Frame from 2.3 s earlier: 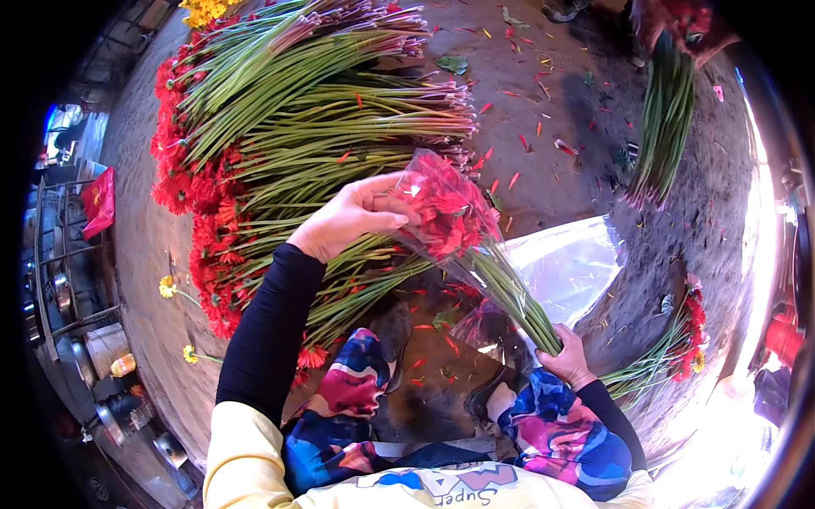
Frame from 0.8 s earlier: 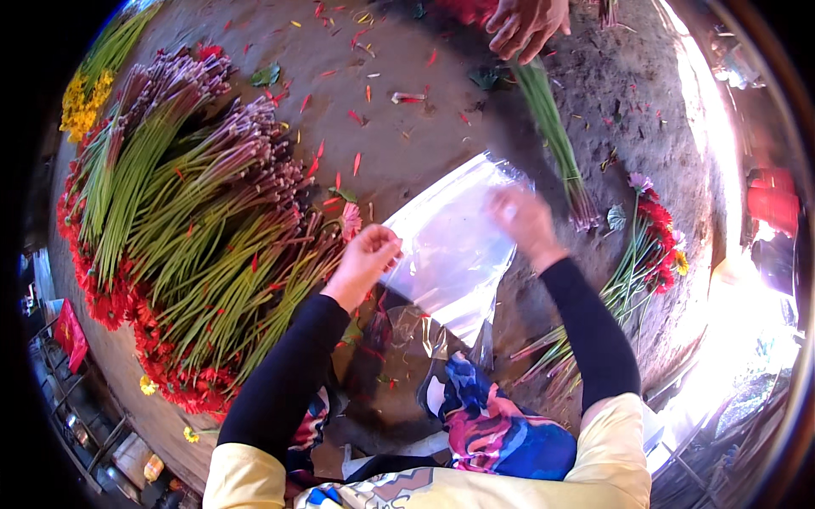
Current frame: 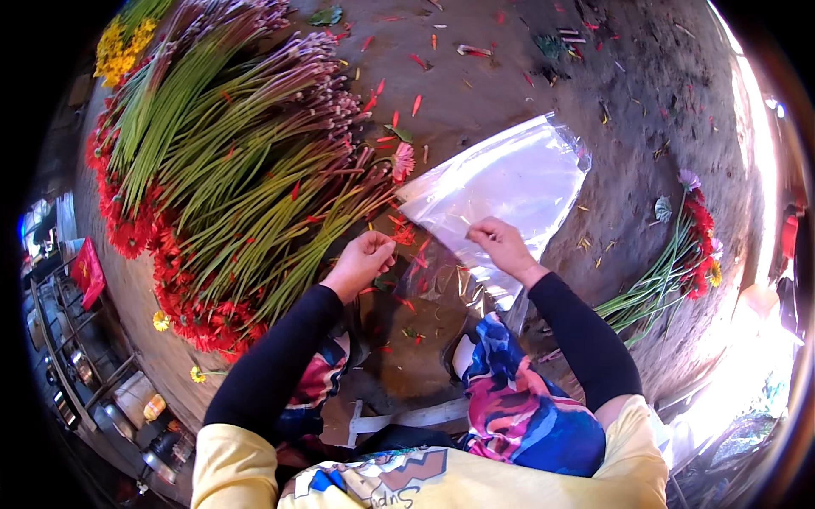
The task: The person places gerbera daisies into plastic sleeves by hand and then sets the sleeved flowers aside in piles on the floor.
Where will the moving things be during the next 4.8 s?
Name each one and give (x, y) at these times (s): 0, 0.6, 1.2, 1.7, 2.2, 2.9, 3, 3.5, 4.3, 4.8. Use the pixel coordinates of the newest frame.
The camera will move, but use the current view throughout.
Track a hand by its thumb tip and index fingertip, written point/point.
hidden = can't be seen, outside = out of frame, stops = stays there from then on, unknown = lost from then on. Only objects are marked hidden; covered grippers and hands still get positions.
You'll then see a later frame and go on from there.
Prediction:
clear plastic sleeve: (490, 204) (369, 243) (314, 205) (329, 205) (391, 109) (419, 142) (422, 145) (430, 170) (483, 78) (489, 1)
bunch of red gerberas: hidden hidden hidden hidden (275, 262) (259, 276) (244, 273) (251, 288) (347, 209) (409, 156)
left hand: (395, 243)/(394, 248) (328, 238)/(332, 238) (276, 223)/(275, 224) (295, 218)/(291, 214) (299, 232)/(281, 214) (282, 280)/(275, 238) (268, 279)/(255, 227) (312, 280)/(307, 225) (415, 182)/(395, 169) (469, 54)/(455, 79)
right hand: (472, 234)/(470, 235) (344, 242)/(347, 245) (350, 174)/(358, 153) (371, 204)/(373, 180) (418, 89)/(429, 87) (429, 129)/(433, 124) (437, 119)/(443, 115) (455, 115)/(458, 117) (487, 132)/(485, 113) (440, 209)/(464, 159)

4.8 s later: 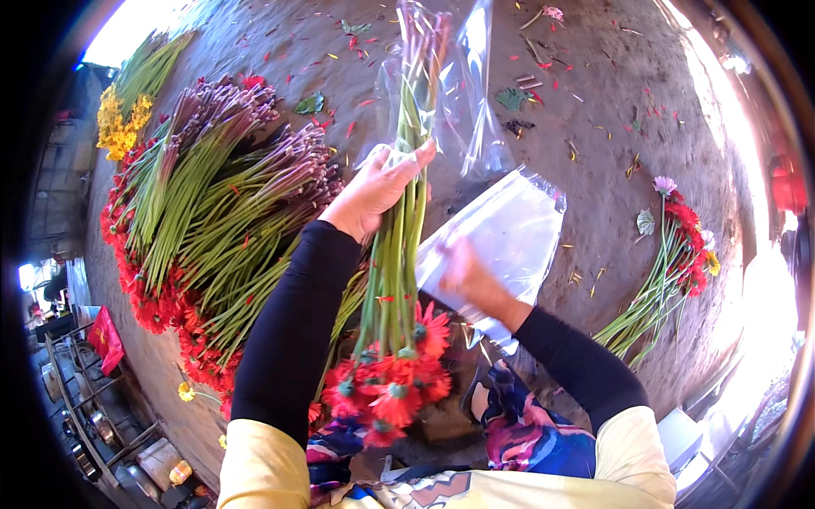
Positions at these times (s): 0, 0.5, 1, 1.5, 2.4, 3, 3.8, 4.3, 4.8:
clear plastic sleeve: (439, 89) (429, 104) (405, 82) (430, 128) (399, 119) (409, 121) (464, 192) (473, 198) (488, 184)
bunch of red gerberas: (397, 242) (455, 251) (445, 237) (453, 234) (449, 236) (453, 217) (468, 233) (473, 241) (484, 215)
left hand: (430, 145)/(425, 167) (412, 207)/(388, 193) (403, 156)/(388, 138) (418, 222)/(420, 203) (387, 174)/(394, 145) (406, 186)/(412, 174) (450, 265)/(463, 249) (446, 298)/(448, 268) (465, 262)/(461, 236)
right hand: (432, 279)/(446, 230) (446, 303)/(440, 283) (453, 329)/(446, 305) (450, 297)/(453, 277) (460, 299)/(464, 275) (461, 282)/(466, 261) (457, 248)/(466, 226) (464, 224)/(476, 207) (511, 307)/(501, 278)

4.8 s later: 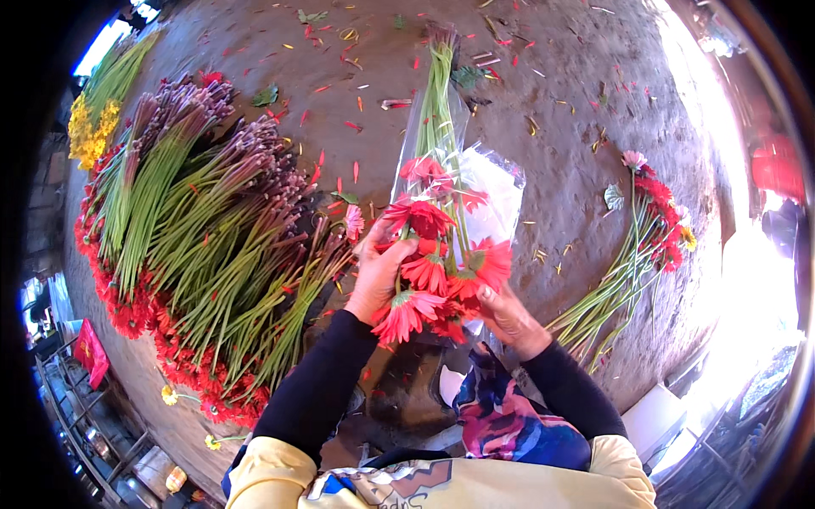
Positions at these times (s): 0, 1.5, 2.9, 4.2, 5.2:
clear plastic sleeve: (439, 159) (451, 164) (396, 210) (436, 171) (421, 188)
bunch of red gerberas: (437, 191) (444, 157) (398, 186) (453, 194) (449, 220)
left hand: (417, 241)/(414, 215) (362, 221)/(346, 190) (358, 260)/(354, 243) (310, 223)/(310, 208) (376, 197)/(365, 178)
right hand: (468, 286)/(460, 256) (430, 235)/(442, 212) (435, 309)/(428, 281) (508, 251)/(507, 222) (500, 279)/(493, 271)

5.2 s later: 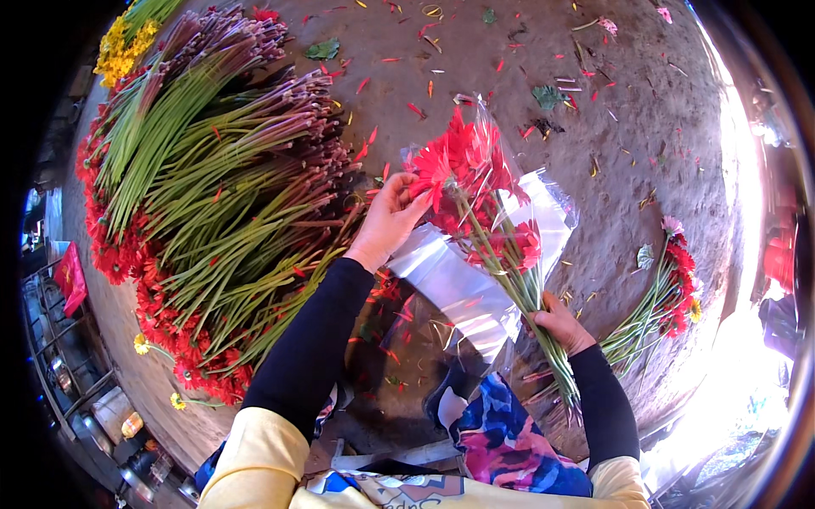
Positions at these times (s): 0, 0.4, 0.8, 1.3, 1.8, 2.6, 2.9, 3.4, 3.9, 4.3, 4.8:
clear plastic sleeve: (490, 210) (487, 222) (491, 218) (471, 205) (493, 188) (607, 117) stops
bunch of red gerberas: (503, 248) (500, 253) (504, 255) (489, 237) (507, 222) (614, 161) stops
clear plastic sleeve: hidden hidden hidden hidden hidden (489, 244) (489, 244) (486, 252) (356, 307) (254, 320) (313, 331)
left hand: (430, 201)/(420, 175) (427, 198)/(423, 155) (419, 207)/(409, 195) (380, 187)/(372, 179) (365, 137)/(358, 128) (434, 284)/(434, 283) (414, 282)/(414, 282) (411, 285)/(412, 288) (360, 352)/(385, 323) (239, 333)/(253, 337) (308, 330)/(296, 327)
right hand: (530, 316)/(522, 305) (532, 326)/(519, 321) (535, 319)/(517, 315) (519, 318)/(516, 301) (546, 298)/(548, 274) (456, 304)/(462, 293) (444, 315)/(447, 306) (450, 292)/(453, 290) (392, 336)/(394, 319) (230, 388)/(250, 351) (286, 332)/(295, 325)

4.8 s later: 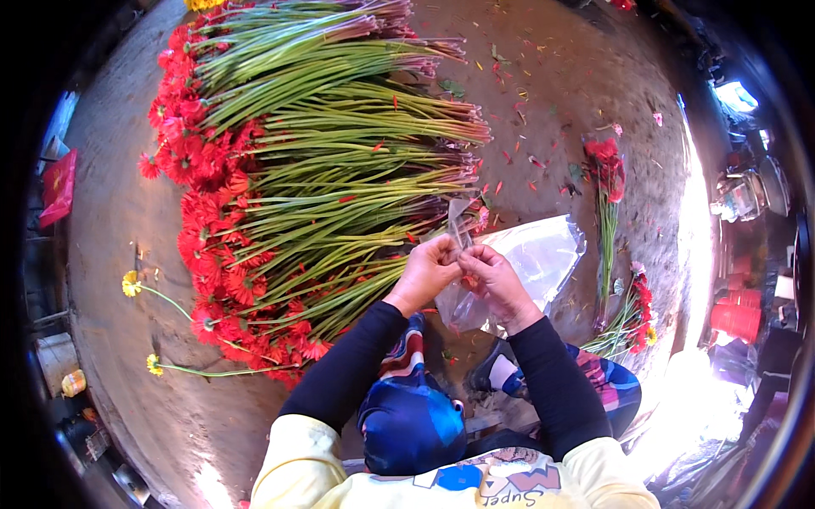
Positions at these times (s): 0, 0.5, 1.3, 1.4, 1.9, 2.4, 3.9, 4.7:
clear plastic sleeve: (462, 267) (442, 259) (466, 222) (460, 223) (519, 224) (529, 236) (517, 206) (505, 185)
bunch of red gerberas: hidden hidden hidden hidden (356, 208) (427, 221) (380, 267) (391, 268)
left hand: (464, 263)/(454, 260) (444, 255)/(439, 252) (412, 219)/(422, 232) (411, 217)/(420, 230) (384, 210)/(385, 185) (458, 234)/(452, 201) (435, 260)/(424, 242) (439, 251)/(427, 240)
right hand: (463, 255)/(465, 254) (449, 243)/(449, 243) (485, 230)/(501, 225) (497, 227)/(505, 227) (540, 202)/(546, 212) (515, 206)/(522, 207) (509, 196)/(509, 192) (477, 209)/(478, 196)

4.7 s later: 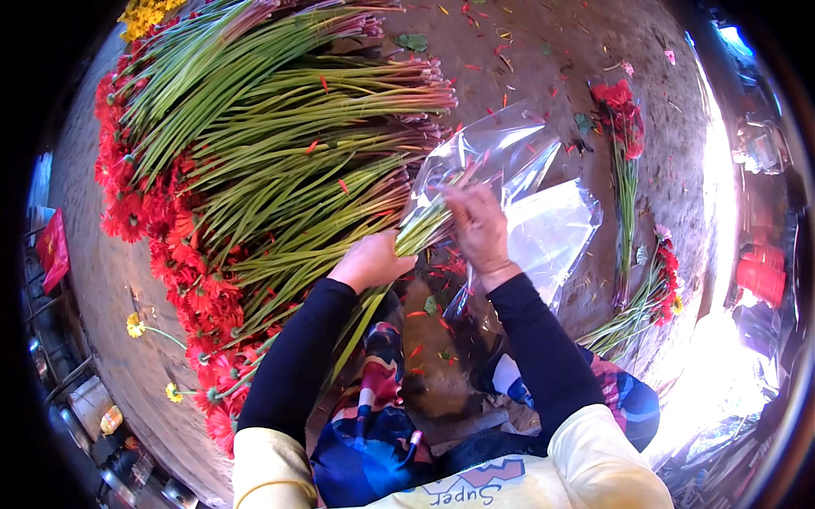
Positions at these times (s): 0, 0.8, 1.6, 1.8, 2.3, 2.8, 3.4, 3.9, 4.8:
clear plastic sleeve: (481, 165) outside (321, 34) (288, 34) (283, 116) (277, 160) (320, 173) (369, 189) (538, 225)
bunch of red gerberas: (357, 286) (355, 144) (419, 171) (397, 165) (367, 189) (363, 223) (367, 209) (389, 212) (526, 252)
left hand: (409, 259)/(397, 243) (402, 18)/(395, 30) (350, 107)/(284, 91) (322, 103)/(303, 99) (312, 176)/(276, 147) (361, 215)/(359, 211) (364, 261)/(358, 248) (381, 287)/(384, 276) (422, 262)/(425, 250)
right hand: (444, 206)/(443, 188) (360, 306)/(374, 212) (464, 273)/(465, 234) (454, 270)/(453, 229) (432, 271)/(428, 227) (436, 286)/(428, 245) (424, 291)/(424, 251) (408, 265)/(403, 243) (558, 234)/(550, 217)

